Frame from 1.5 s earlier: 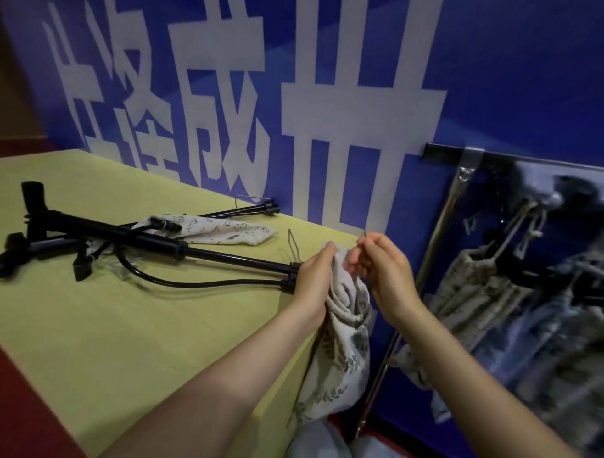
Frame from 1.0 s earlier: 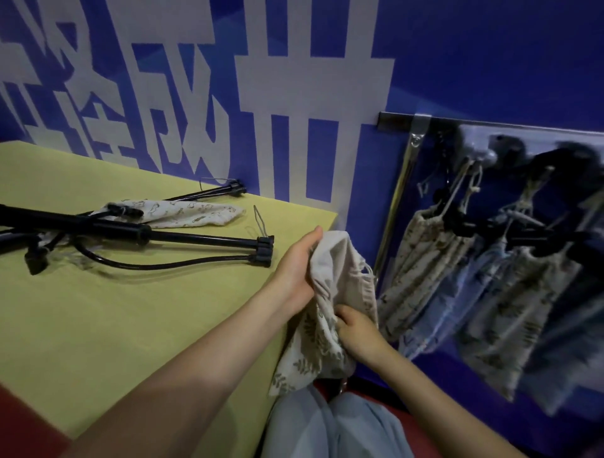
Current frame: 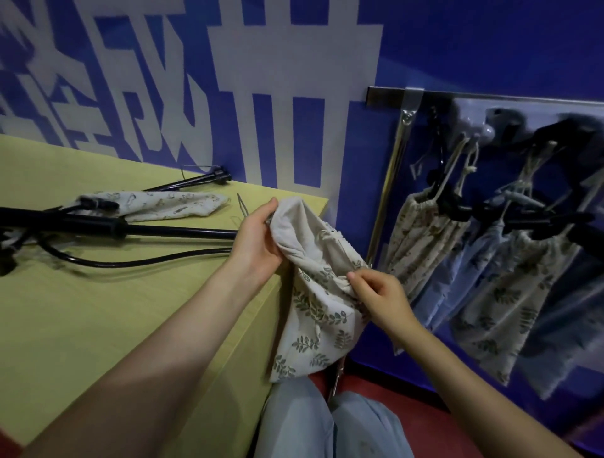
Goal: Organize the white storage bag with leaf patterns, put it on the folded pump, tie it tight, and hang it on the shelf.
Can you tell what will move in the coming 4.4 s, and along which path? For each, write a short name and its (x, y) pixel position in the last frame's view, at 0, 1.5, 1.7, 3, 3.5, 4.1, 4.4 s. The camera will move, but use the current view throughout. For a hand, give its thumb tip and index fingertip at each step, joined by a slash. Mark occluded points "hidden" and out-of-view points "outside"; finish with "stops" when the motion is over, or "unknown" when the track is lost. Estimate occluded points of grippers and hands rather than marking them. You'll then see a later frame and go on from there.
white leaf-patterned drawstring bag: (316, 293) (164, 301) (128, 293) stops
black hand pump: (90, 226) outside (82, 21) (165, 121) (217, 113) (265, 137) (289, 176)
left hand: (282, 203)/(300, 204) (90, 239)/(99, 240) (82, 161)/(60, 158) (181, 103)/(190, 119) (268, 125)/(276, 146) (295, 172)/(293, 165) (297, 170)/(314, 190)
right hand: (348, 273)/(362, 298) (195, 94)/(207, 122) (206, 121)/(215, 151) (357, 201)/(343, 198) (345, 206)/(327, 208) (336, 191)/(311, 203) (321, 156)/(301, 176)

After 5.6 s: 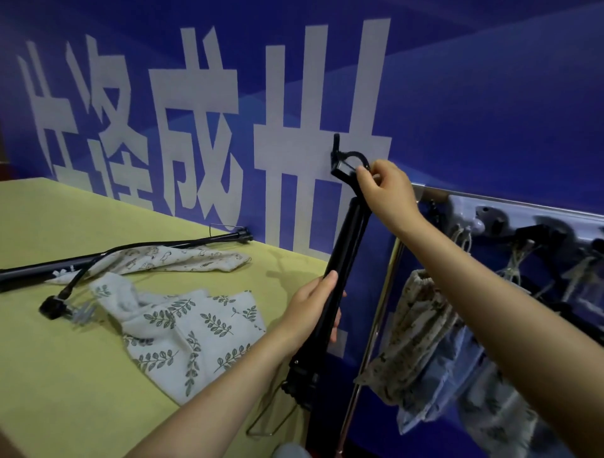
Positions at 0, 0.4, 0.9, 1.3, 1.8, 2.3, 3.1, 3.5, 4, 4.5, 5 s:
white leaf-patterned drawstring bag: (187, 335) (187, 335) (187, 335) (187, 335) (187, 335) (187, 335) (187, 335) (187, 335) (187, 335) (187, 335) (196, 355)
black hand pump: (335, 279) (344, 278) (350, 290) (325, 348) (296, 359) (298, 369) (306, 365) (301, 294) (306, 175) (299, 206) (280, 218)
left hand: (334, 271)/(343, 296) (339, 277)/(352, 305) (347, 282)/(350, 310) (354, 287)/(362, 303) (340, 292)/(339, 309) (332, 286)/(345, 318) (325, 273)/(338, 302) (257, 242)/(277, 244) (274, 292)/(293, 322) (244, 245)/(257, 242) (126, 253)/(121, 256)
right hand: (361, 164)/(370, 186) (370, 171)/(384, 188) (385, 192)/(388, 198) (352, 247)/(357, 244) (337, 271)/(335, 268) (339, 273)/(343, 270) (338, 268)/(356, 273) (299, 289)/(295, 311) (282, 195)/(292, 200) (270, 221)/(274, 225) (251, 229)/(256, 233)

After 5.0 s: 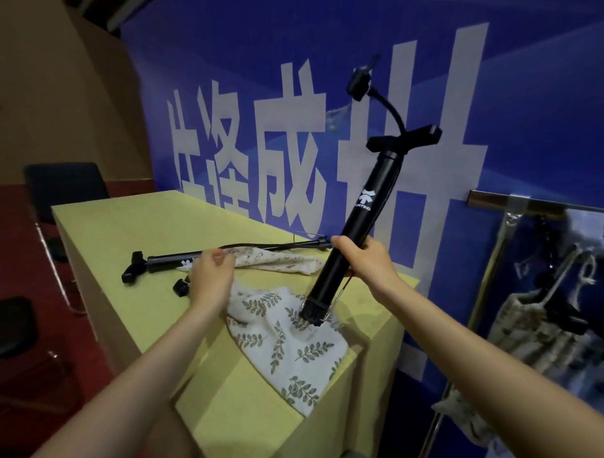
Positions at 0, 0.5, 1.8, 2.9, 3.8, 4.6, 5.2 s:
white leaf-patterned drawstring bag: (281, 340) (285, 339) (313, 281) (432, 345) (380, 418) (425, 382) (416, 381)
black hand pump: (359, 227) (379, 214) (400, 160) (429, 246) (407, 304) (448, 291) (462, 299)
left hand: (233, 250)/(228, 253) (249, 254)/(243, 272) (308, 168)/(331, 174) (434, 214)/(445, 213) (395, 286)/(416, 299) (428, 331)/(397, 326) (385, 314)/(385, 325)
right hand: (332, 236)/(336, 239) (353, 227)/(358, 228) (342, 178)/(344, 188) (480, 229)/(508, 256) (406, 266)/(432, 271) (452, 246)/(458, 238) (462, 265)/(467, 255)

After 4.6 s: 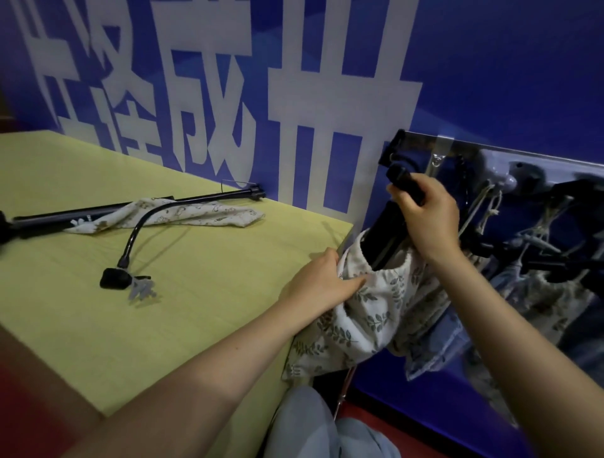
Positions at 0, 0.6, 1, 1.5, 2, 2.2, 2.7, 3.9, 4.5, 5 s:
white leaf-patterned drawstring bag: (363, 316) (356, 316) (356, 316) (361, 310) (370, 315) (368, 323) (365, 330) (366, 325) (342, 330) (375, 355)
black hand pump: (385, 231) (399, 238) (389, 249) (409, 237) (405, 247) (392, 251) (376, 266) (341, 255) (339, 264) (363, 277)
left hand: (367, 270)/(338, 270) (327, 259)/(327, 269) (336, 254)/(343, 262) (327, 263)/(310, 268) (322, 230)/(327, 241) (313, 210)/(319, 219) (320, 227)/(321, 246) (317, 220)/(328, 223) (316, 225)/(325, 219) (346, 251)/(360, 260)
right hand: (391, 186)/(396, 178) (399, 205)/(403, 195) (387, 220)/(390, 209) (404, 216)/(410, 205) (397, 234)/(398, 219) (384, 243)/(384, 229) (374, 265)/(365, 249) (393, 247)/(396, 237) (393, 279)/(391, 273) (379, 234)/(379, 213)

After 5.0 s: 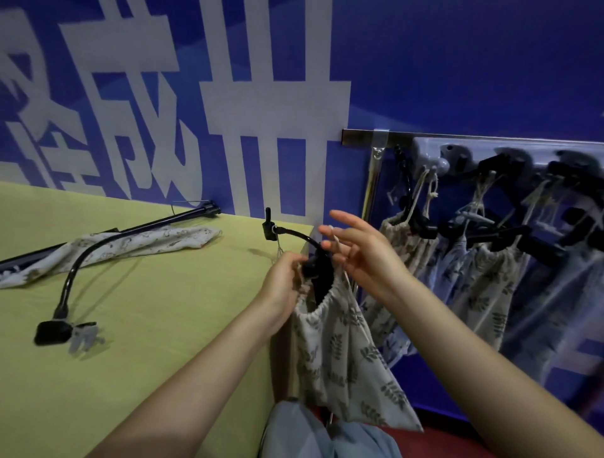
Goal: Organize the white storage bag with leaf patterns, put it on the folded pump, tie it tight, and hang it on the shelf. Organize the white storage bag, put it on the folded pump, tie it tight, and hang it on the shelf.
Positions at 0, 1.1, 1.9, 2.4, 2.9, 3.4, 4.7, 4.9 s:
white leaf-patterned drawstring bag: (344, 354) (356, 339) outside outside outside outside hidden hidden
black hand pump: (321, 279) (363, 259) outside outside outside outside hidden hidden
left hand: (302, 255)/(317, 262) (323, 211)/(336, 205) outside outside outside (322, 193)/(338, 206) (79, 245)/(85, 250) (81, 249)/(88, 252)
right hand: (330, 233)/(328, 212) (388, 203)/(380, 177) outside outside outside (395, 208)/(384, 220) (166, 242)/(171, 242) (154, 250)/(167, 251)

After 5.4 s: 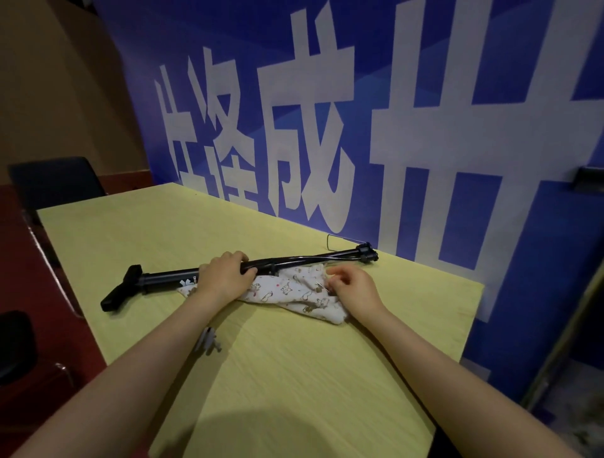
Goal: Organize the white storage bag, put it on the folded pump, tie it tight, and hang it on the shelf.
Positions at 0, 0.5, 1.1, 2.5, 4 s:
white drawstring bag with small print: (288, 290) (290, 290) (277, 289) outside outside
black hand pump: (231, 270) (235, 270) (235, 271) (279, 294) (279, 294)
left hand: (254, 265)/(245, 257) (253, 270)/(248, 256) (258, 268)/(251, 256) outside/(590, 254) (582, 389)/(591, 395)
right hand: (335, 278)/(326, 276) (332, 277)/(330, 283) (290, 296)/(297, 298) outside/(540, 241) (601, 447)/outside

